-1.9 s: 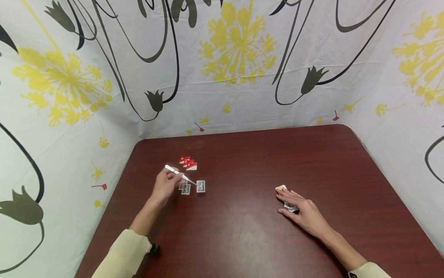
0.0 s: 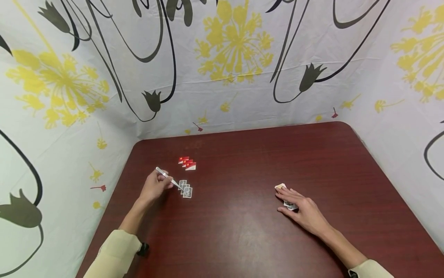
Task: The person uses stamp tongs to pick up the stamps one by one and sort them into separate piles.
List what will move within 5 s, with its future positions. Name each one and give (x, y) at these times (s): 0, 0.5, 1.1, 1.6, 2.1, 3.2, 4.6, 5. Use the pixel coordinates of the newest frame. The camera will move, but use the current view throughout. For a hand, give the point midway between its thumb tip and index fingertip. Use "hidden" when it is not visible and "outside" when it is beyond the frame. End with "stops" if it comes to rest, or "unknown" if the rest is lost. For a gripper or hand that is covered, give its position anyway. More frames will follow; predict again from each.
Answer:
metal stamp tongs: (168, 178) (167, 177) (167, 176) (168, 168) (188, 162) (246, 166) (262, 171) (263, 172)
left hand: (173, 176) (172, 176) (171, 174) (171, 165) (192, 159) (249, 162) (267, 169) (268, 169)
right hand: (281, 202) (281, 202) (281, 202) (281, 201) (283, 201) (289, 194) stops

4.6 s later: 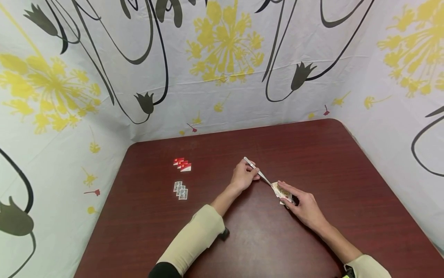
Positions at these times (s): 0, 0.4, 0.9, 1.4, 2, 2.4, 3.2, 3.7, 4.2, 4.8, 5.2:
metal stamp tongs: (257, 170) (257, 171) (255, 169) (254, 164) (247, 155) (239, 148) (236, 142) (235, 141) (236, 141) (237, 140) (250, 153)
yellow and white postage stamp: (276, 187) (276, 188) (275, 185) (274, 181) (268, 173) (260, 164) (255, 157) stops
left hand: (261, 167) (262, 168) (259, 165) (257, 160) (250, 152) (242, 145) (238, 139) (237, 138) (237, 137) (239, 136) (252, 149)

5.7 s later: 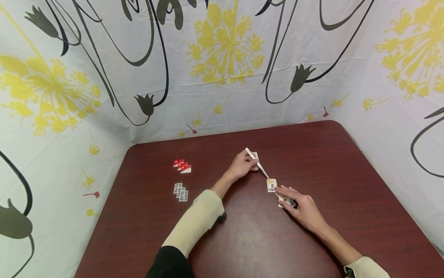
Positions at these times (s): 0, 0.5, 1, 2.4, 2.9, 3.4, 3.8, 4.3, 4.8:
metal stamp tongs: (257, 163) (258, 165) (257, 166) (246, 152) (244, 148) (244, 145) (246, 144) stops
yellow and white postage stamp: (272, 185) (271, 186) (271, 186) (261, 170) (259, 165) (258, 161) stops
left hand: (261, 158) (263, 163) (262, 164) (250, 150) (249, 144) (248, 141) (250, 140) stops

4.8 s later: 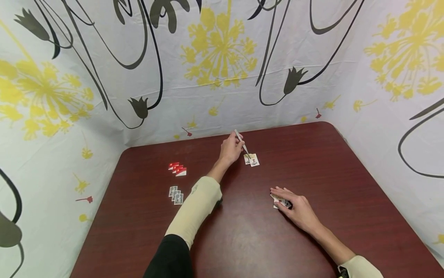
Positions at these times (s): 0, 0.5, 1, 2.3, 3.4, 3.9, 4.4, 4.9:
metal stamp tongs: (243, 144) (242, 143) (239, 140) (260, 175) (263, 178) stops
left hand: (247, 139) (246, 138) (242, 135) (264, 170) (268, 175) stops

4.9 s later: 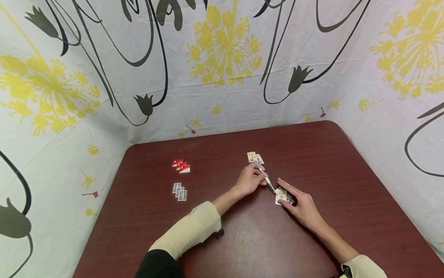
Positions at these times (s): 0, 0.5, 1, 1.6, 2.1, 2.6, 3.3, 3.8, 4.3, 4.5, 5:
metal stamp tongs: (265, 177) (261, 174) (257, 171) (252, 170) (250, 171) (247, 170) (243, 159) (243, 155) stops
yellow and white postage stamp: (281, 195) (277, 192) (273, 188) (268, 188) (266, 189) (263, 187) (261, 174) (263, 168) (263, 164) stops
yellow and white postage stamp: hidden hidden (279, 193) (274, 190) (272, 190) (269, 190) stops
yellow and white postage stamp: (280, 202) (278, 199) (274, 196) (272, 196) stops
left hand: (270, 173) (265, 169) (261, 166) (255, 166) (253, 167) (250, 165) (246, 156) (246, 152) stops

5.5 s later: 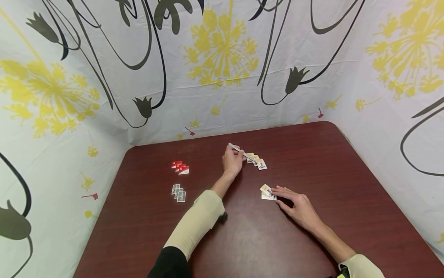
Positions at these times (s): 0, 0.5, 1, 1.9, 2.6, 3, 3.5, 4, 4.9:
metal stamp tongs: (243, 153) (242, 152) (242, 163) (246, 176) (246, 175) (245, 171) (247, 171) (243, 167) (237, 162)
yellow and white postage stamp: (266, 190) (266, 190) (266, 190) (266, 190) (266, 189) (266, 188) (266, 188) (263, 185) (255, 180)
yellow and white postage stamp: (268, 196) (268, 196) (268, 196) (268, 196) (268, 196) (265, 194) (264, 194) (260, 192) (258, 193)
left hand: (245, 149) (243, 148) (244, 159) (248, 171) (249, 170) (248, 167) (249, 168) (247, 163) (240, 159)
right hand: (279, 197) (278, 196) (278, 196) (278, 196) (278, 197) (278, 197) (278, 197) (276, 192) (267, 200)

